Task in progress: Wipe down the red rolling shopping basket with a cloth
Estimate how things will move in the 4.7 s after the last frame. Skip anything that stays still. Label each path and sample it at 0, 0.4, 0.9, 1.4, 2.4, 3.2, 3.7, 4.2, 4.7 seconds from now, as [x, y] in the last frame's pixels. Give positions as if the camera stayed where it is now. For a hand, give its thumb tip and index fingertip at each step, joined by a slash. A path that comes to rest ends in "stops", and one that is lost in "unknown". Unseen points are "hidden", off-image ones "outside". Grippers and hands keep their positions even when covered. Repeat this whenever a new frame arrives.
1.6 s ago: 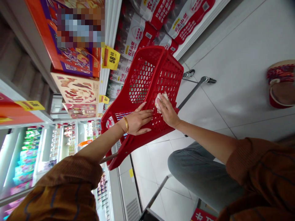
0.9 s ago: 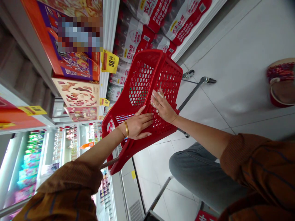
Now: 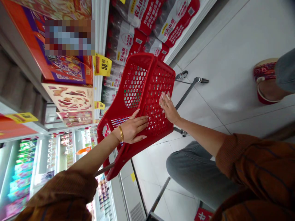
small white cloth: [165, 99] [168, 103] [154, 103] [155, 100] [168, 102] [157, 88] [160, 91] [166, 95] [169, 96]
left hand: [146, 136]/[150, 126] [145, 136]/[150, 126] [146, 137]/[152, 126] [147, 139]/[154, 128] [151, 133]/[159, 114] [151, 124]/[157, 106] [151, 124]/[159, 107] [150, 124]/[159, 108] [150, 123]/[159, 109]
right hand: [163, 105]/[161, 98] [168, 107]/[165, 99] [154, 107]/[151, 99] [152, 106]/[146, 96] [168, 109]/[165, 102] [154, 97]/[152, 83] [155, 98]/[153, 86] [165, 101]/[162, 93] [169, 103]/[166, 94]

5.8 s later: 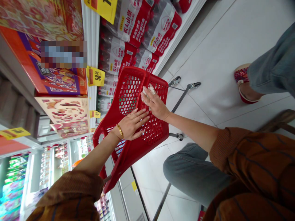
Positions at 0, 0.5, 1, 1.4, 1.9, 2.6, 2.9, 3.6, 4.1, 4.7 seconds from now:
red rolling shopping basket: [133, 120] [133, 121] [133, 121] [133, 121] [133, 124] [133, 128] stops
small white cloth: [148, 93] [157, 95] [162, 96] [167, 99] [147, 91] [150, 94] [153, 96] [164, 98] [170, 99] [150, 81]
right hand: [146, 102]/[140, 92] [157, 102]/[152, 94] [163, 104]/[159, 96] [166, 105]/[163, 97] [146, 103]/[136, 93] [151, 105]/[141, 94] [152, 106]/[144, 97] [162, 105]/[158, 96] [168, 106]/[166, 97] [145, 94]/[136, 81]

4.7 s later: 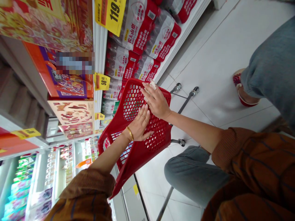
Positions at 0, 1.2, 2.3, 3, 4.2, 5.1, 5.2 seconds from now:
red rolling shopping basket: [136, 129] [136, 128] [134, 132] [132, 141] [129, 142] [127, 134] [127, 134]
small white cloth: [151, 87] [171, 96] hidden hidden hidden hidden hidden
left hand: [153, 131]/[151, 112] [153, 132]/[151, 112] [155, 131]/[150, 111] [160, 135]/[148, 118] [161, 132]/[154, 117] [160, 133]/[149, 118] [162, 134]/[150, 117]
right hand: [146, 99]/[138, 88] [169, 102]/[165, 93] [143, 101]/[145, 101] [147, 114]/[148, 112] [154, 113]/[154, 112] [153, 120]/[151, 117] [151, 122]/[147, 118]

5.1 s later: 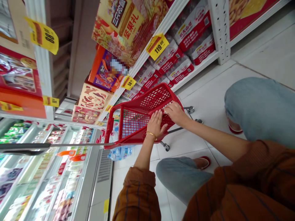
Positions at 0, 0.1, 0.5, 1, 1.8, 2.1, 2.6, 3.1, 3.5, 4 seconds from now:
red rolling shopping basket: [143, 118] [144, 117] [143, 118] [139, 124] [137, 128] [137, 129] [134, 127] [134, 128] stops
small white cloth: hidden hidden hidden hidden [170, 110] [168, 117] [165, 111] [163, 119] [160, 122] [160, 119]
left hand: [167, 124]/[162, 112] [169, 123]/[162, 111] [169, 123]/[163, 111] [171, 124]/[164, 114] [171, 127]/[163, 118] [178, 127]/[164, 118] [173, 132]/[161, 122] [168, 129]/[163, 123] [165, 133]/[164, 128] [165, 135]/[163, 129]
right hand: [165, 112]/[163, 112] [164, 113]/[161, 111] [166, 114]/[161, 112] [170, 107]/[166, 108] [168, 116]/[168, 117] [169, 124]/[163, 121] [166, 117]/[162, 116] [164, 124]/[159, 121] [163, 129]/[158, 128] [158, 121]/[157, 121]

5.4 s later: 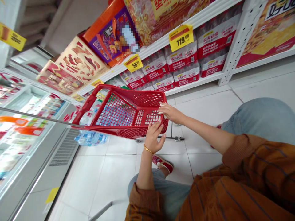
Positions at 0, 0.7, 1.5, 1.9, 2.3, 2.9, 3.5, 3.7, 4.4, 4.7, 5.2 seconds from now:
red rolling shopping basket: [129, 114] [128, 113] [128, 111] [128, 112] [130, 112] [131, 112] [131, 106] [131, 104] stops
small white cloth: [161, 110] [160, 105] [161, 105] [162, 99] hidden hidden hidden hidden [158, 109] [162, 102] [164, 95]
left hand: [164, 135]/[165, 126] [164, 134]/[164, 126] [163, 134]/[164, 125] [163, 134]/[164, 125] [164, 133]/[166, 125] [162, 133]/[166, 127] [156, 130]/[159, 124] [157, 128]/[158, 121] [157, 126]/[160, 120] stops
right hand: [161, 114]/[157, 113] [159, 109]/[156, 109] [160, 110]/[158, 111] [160, 104]/[159, 106] [162, 102]/[162, 104] [164, 103]/[163, 104] [161, 102]/[160, 104] [161, 101]/[161, 103] [157, 115]/[154, 115] [159, 106]/[158, 107] [162, 97]/[161, 99]

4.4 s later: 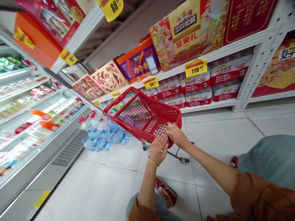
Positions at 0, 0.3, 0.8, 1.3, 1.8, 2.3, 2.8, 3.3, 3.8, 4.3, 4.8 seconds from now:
red rolling shopping basket: [146, 117] [146, 117] [145, 117] [145, 117] [146, 117] [147, 116] [148, 116] [150, 115] [152, 114] stops
small white cloth: [169, 127] [174, 121] [176, 114] [168, 128] [175, 119] [173, 128] [170, 130] [175, 135] [175, 133] [176, 137] [173, 131]
right hand: [167, 133]/[164, 132] [171, 124]/[169, 125] [174, 116]/[173, 118] [166, 134]/[163, 133] [173, 122]/[170, 121] [172, 131]/[168, 126] [169, 137]/[169, 128] [174, 138]/[176, 130] [174, 136]/[177, 128] [175, 140]/[177, 132] [172, 134]/[176, 125]

